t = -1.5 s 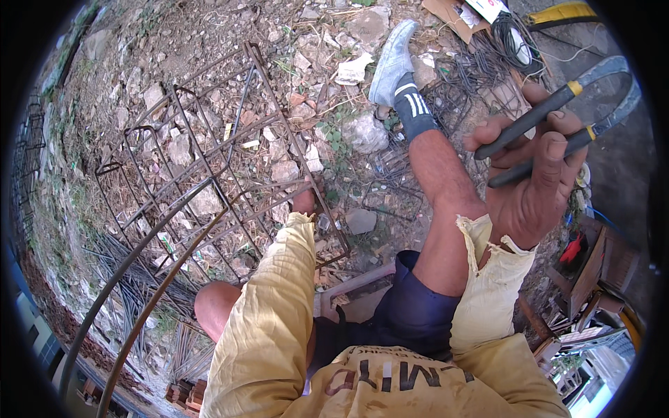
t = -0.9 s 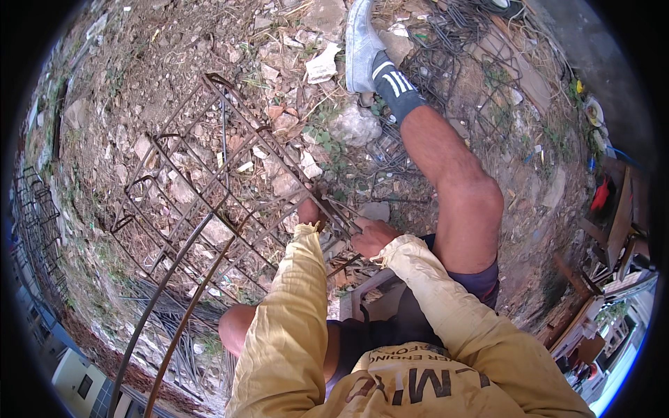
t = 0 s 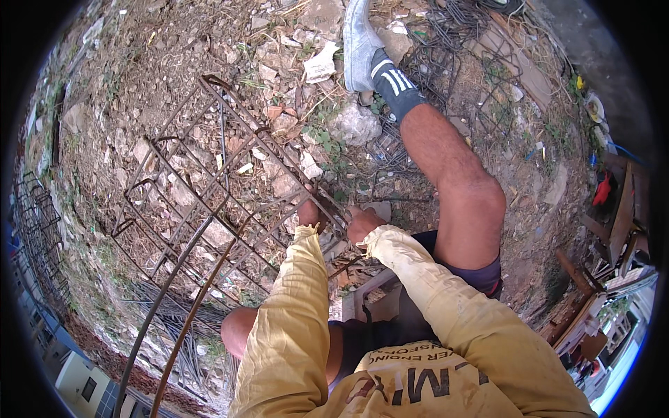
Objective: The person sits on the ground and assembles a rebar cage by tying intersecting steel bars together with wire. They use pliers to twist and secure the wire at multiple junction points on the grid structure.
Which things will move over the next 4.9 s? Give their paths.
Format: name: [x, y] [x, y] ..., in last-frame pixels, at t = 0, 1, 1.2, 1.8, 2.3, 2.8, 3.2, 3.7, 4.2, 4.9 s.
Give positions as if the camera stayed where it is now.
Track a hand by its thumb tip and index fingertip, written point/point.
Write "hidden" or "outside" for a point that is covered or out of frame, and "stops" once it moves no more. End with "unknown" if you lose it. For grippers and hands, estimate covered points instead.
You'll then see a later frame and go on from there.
metal pliers with dark grips and yellow collars: [337, 210] [340, 211] [341, 212] [353, 211] [363, 213] [355, 227] [352, 231] hidden hidden hidden
left hand: [307, 185]/[322, 185] [311, 189]/[317, 185] [314, 190]/[317, 186] [314, 181]/[324, 182] [319, 185]/[325, 184] [330, 202]/[321, 185] [306, 208]/[313, 207] [303, 277]/[298, 263] outside [179, 334]/[162, 316]
right hand: [353, 226]/[353, 214] [351, 209]/[349, 230] [347, 214]/[353, 229] [356, 219]/[373, 208] [360, 207]/[366, 220] [345, 220]/[355, 225] [347, 227]/[362, 202] [329, 220]/[341, 204] [320, 225]/[329, 206] [329, 217]/[340, 197]

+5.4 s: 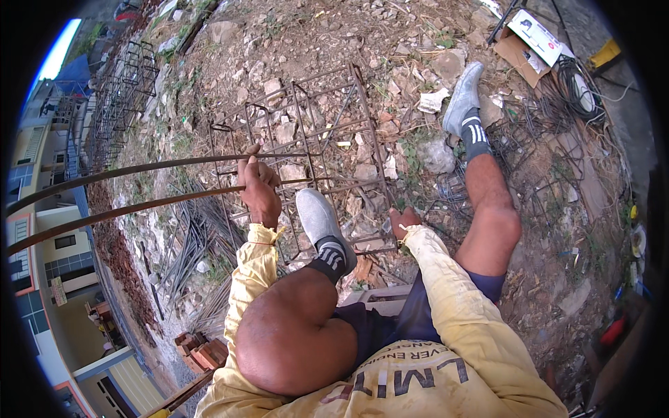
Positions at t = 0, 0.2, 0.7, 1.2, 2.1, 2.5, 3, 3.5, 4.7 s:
metal pliers with dark grips and yellow collars: hidden [393, 222] hidden hidden [406, 229] [406, 230] [406, 232] [409, 228] hidden
left hand: [253, 159]/[259, 146] [266, 163]/[260, 145] [260, 158]/[258, 139] [262, 153]/[263, 140] [265, 159]/[265, 145] [264, 159]/[264, 144] [265, 158]/[265, 143] stops
right hand: [392, 210]/[407, 213] [393, 210]/[406, 215] [393, 210]/[405, 217] [397, 210]/[393, 223] [401, 204]/[404, 218] [403, 219]/[409, 221] [397, 212]/[405, 225] [408, 208]/[403, 226] [402, 213]/[409, 223]

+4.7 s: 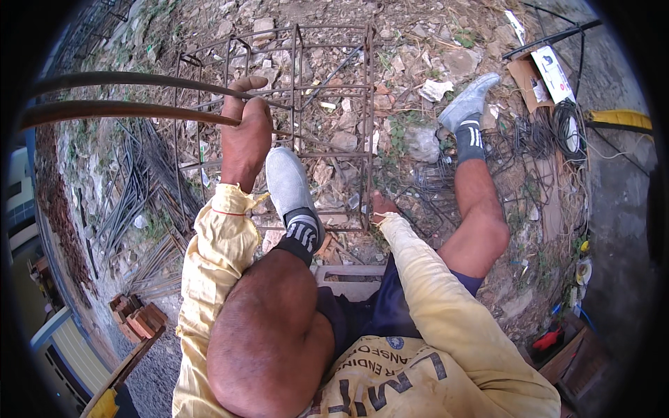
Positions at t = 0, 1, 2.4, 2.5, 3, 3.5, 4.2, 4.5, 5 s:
metal pliers with dark grips and yellow collars: hidden [382, 210] [378, 210] [384, 213] [397, 212] [325, 168] [315, 156] [336, 203] [484, 171]
left hand: [260, 104]/[265, 84] [261, 107]/[265, 87] [262, 104]/[265, 86] [263, 105]/[265, 86] [267, 100]/[260, 84] [277, 92]/[262, 110] [287, 135]/[274, 123] [285, 161]/[280, 159] [279, 179]/[280, 176]
right hand: [374, 193]/[377, 204] [380, 192]/[381, 203] [383, 186]/[376, 202] [377, 190]/[374, 204] [396, 193]/[398, 203] [326, 214]/[342, 202] [320, 188]/[331, 172] [369, 224]/[358, 212] [465, 212]/[483, 186]

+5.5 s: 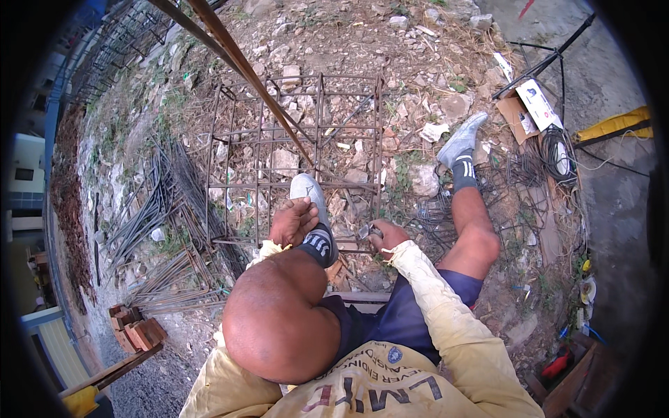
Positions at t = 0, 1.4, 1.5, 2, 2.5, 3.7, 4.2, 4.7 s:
metal pliers with dark grips and yellow collars: [375, 232] [352, 199] [350, 198] hidden hidden hidden hidden hidden
left hand: [308, 199]/[306, 201] [320, 205]/[316, 220] [314, 202]/[312, 220] [311, 190]/[302, 187] [314, 168]/[313, 165] stops
right hand: [372, 236]/[373, 223] [357, 205]/[357, 207] [354, 203]/[356, 201] [375, 178]/[376, 175] [349, 162]/[347, 161] [330, 166]/[332, 167] [314, 168]/[311, 169] [328, 176]/[330, 174]

